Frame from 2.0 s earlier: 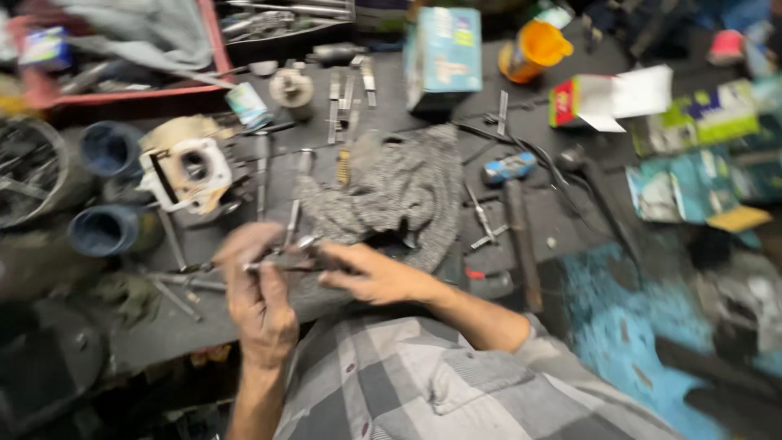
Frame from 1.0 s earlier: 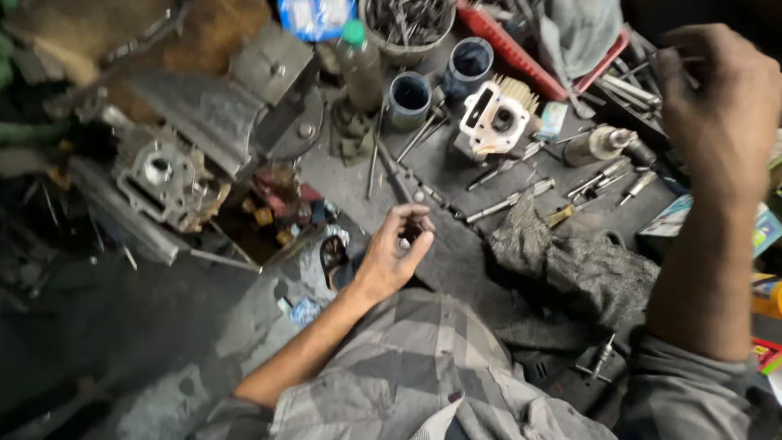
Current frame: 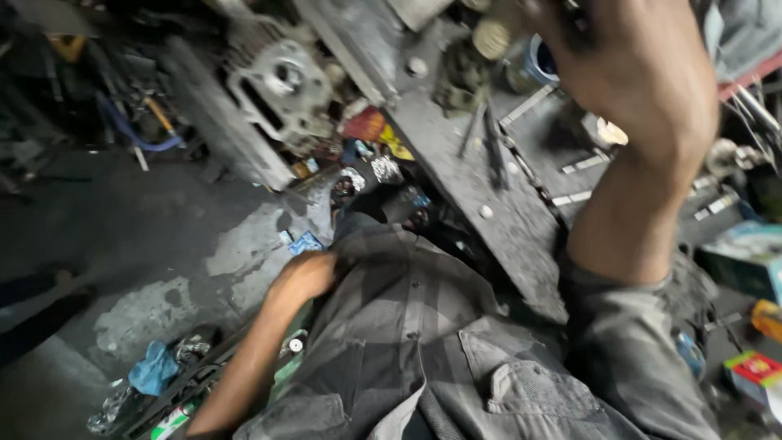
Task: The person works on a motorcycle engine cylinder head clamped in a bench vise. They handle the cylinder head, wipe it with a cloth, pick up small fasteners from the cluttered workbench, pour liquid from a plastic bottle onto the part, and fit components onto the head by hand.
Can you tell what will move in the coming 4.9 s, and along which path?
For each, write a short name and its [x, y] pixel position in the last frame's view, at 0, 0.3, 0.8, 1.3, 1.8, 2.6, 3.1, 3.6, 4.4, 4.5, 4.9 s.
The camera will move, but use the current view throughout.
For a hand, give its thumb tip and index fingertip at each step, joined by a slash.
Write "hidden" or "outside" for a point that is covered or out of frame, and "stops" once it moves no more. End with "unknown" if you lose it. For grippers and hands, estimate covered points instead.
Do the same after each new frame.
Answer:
grey knitted cloth: [687, 287] [687, 287] [687, 287] [687, 287] [687, 287] [687, 287] [640, 272] [562, 267] [528, 241] [548, 254] [656, 271]
small olive green rag: [459, 81] [459, 81] [458, 67] [376, 187] [426, 203] [419, 225] [398, 194] hidden hidden hidden hidden
left hand: [346, 268]/[340, 263] [296, 260]/[295, 248] [338, 217]/[350, 206] [381, 183]/[389, 184] [429, 210]/[431, 194] [423, 162]/[418, 184] [416, 158]/[400, 182] [460, 189]/[453, 202] [469, 251]/[490, 242] [480, 259]/[506, 245] [561, 251]/[584, 251]
right hand: [527, 10]/[533, 3] [449, 110]/[450, 103] [461, 91]/[477, 84] [428, 201]/[440, 181] [433, 219]/[435, 206] [447, 255]/[442, 222] [626, 296]/[667, 279] [487, 275]/[496, 260] [521, 282]/[566, 241] [545, 291]/[597, 257] [613, 299]/[647, 242]

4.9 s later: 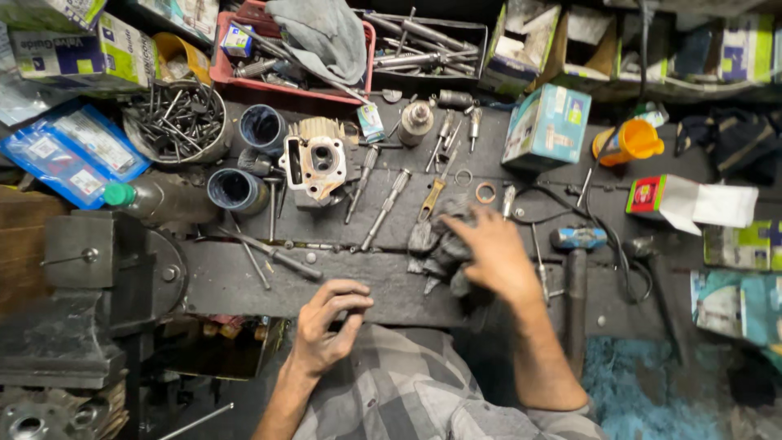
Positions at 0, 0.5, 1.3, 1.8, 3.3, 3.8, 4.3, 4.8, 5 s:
cream-coloured cylinder head without pipe: [318, 161] [318, 161] [318, 161] [318, 161] [420, 243] [366, 221] [345, 190] stops
left hand: [361, 310]/[367, 300] [321, 290]/[288, 276] [257, 313]/[225, 300] [243, 312]/[210, 298] [285, 310]/[235, 293] [296, 314]/[238, 290] stops
right hand: [471, 270]/[441, 212] [451, 256]/[420, 193] [450, 249]/[423, 201] [416, 203]/[405, 152] [402, 264]/[418, 192] [348, 244]/[357, 175] [355, 165]/[377, 130] [431, 123]/[496, 82] [421, 130]/[452, 100]

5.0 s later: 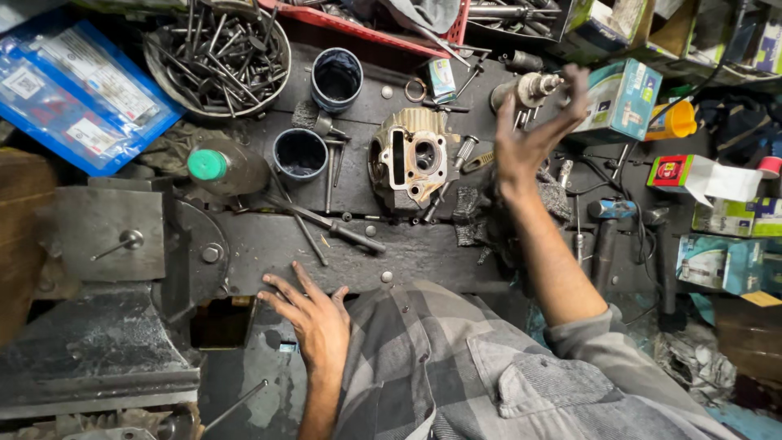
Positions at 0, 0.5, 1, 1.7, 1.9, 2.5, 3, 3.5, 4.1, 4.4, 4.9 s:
engine valve: hidden hidden [323, 375] [328, 373] [317, 387] [330, 374] [342, 372] [350, 368] [343, 369] [334, 383] [367, 415]
left hand: [347, 287]/[295, 266] [347, 288]/[293, 264] [341, 361]/[341, 340] [334, 376]/[322, 368] [325, 386]/[312, 380] [338, 376]/[326, 366] [351, 369]/[340, 358] [358, 361]/[344, 347] [348, 364]/[341, 354] [332, 379]/[328, 390] [354, 394]/[360, 423]
right hand: [501, 97]/[561, 71] [483, 75]/[487, 69] [426, 232]/[427, 231] [334, 145]/[320, 124] [328, 162]/[322, 143] [333, 159]/[314, 130] [334, 160]/[324, 142] [332, 161]/[319, 140] [339, 222]/[317, 179] [436, 245]/[332, 308] [444, 314]/[336, 289]

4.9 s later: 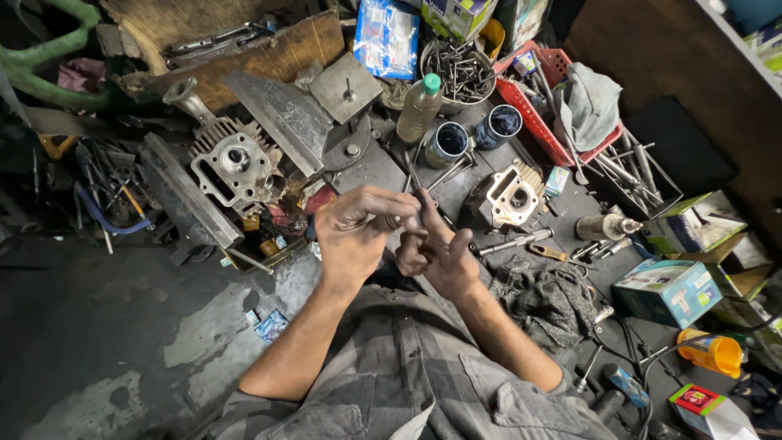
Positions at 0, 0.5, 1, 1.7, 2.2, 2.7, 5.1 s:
engine valve: [403, 222] [396, 210] [413, 223] [404, 208] [378, 231] [351, 265] outside
left hand: [403, 212]/[405, 210] [400, 208]/[389, 209] [420, 227]/[396, 219] [417, 208]/[386, 205] [374, 235]/[365, 236] [352, 271]/[343, 268] outside
right hand: [477, 233]/[420, 187] [451, 250]/[420, 190] [476, 225]/[438, 184] [423, 250]/[429, 194] [454, 170]/[459, 139] [438, 166]/[448, 143] [266, 176]/[274, 149]

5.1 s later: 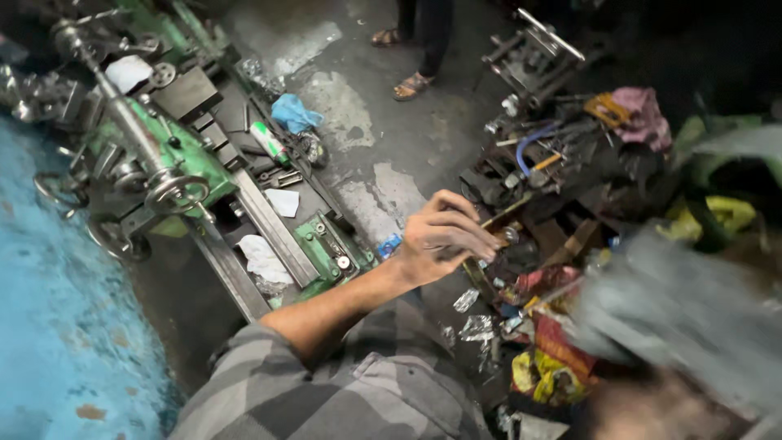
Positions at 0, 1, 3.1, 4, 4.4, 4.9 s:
engine valve: [486, 251] [301, 168] hidden [710, 354] [708, 347] [723, 340]
left hand: [479, 251]/[484, 253] [301, 178]/[298, 166] [493, 434]/[500, 439] [601, 270]/[625, 252] [672, 308]/[695, 290] [661, 299]/[683, 285]
right hand: [675, 374]/[717, 393] [226, 30]/[212, 19] outside [712, 367]/[745, 376] [699, 358]/[732, 359] [698, 348]/[737, 339]

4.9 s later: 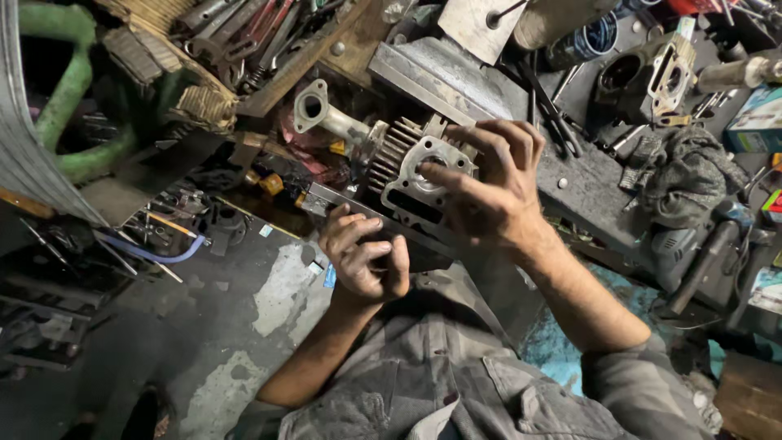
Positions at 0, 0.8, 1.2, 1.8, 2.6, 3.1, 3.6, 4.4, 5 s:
dark-handled hand tool: [550, 116] [550, 116] [550, 116] [550, 116] [550, 116] [550, 116] [550, 116] [602, 121] [619, 101]
thin steel rod: [532, 108] [532, 108] [532, 108] [532, 108] [532, 108] [532, 108] [532, 108] [532, 108] [550, 118]
left hand: [399, 237]/[384, 244] [460, 232]/[439, 214] [494, 215]/[475, 183] [485, 210]/[467, 176] [487, 210]/[466, 162] [497, 211]/[472, 160] [493, 216]/[477, 162] [492, 214]/[478, 159] [494, 216]/[464, 163]
right hand: [449, 195]/[426, 166] [521, 182]/[515, 154] [482, 182]/[467, 173] [454, 170]/[441, 159] [459, 173]/[440, 161] [471, 171]/[448, 163] [489, 178]/[467, 166] [599, 147]/[620, 125] [560, 137]/[558, 122]

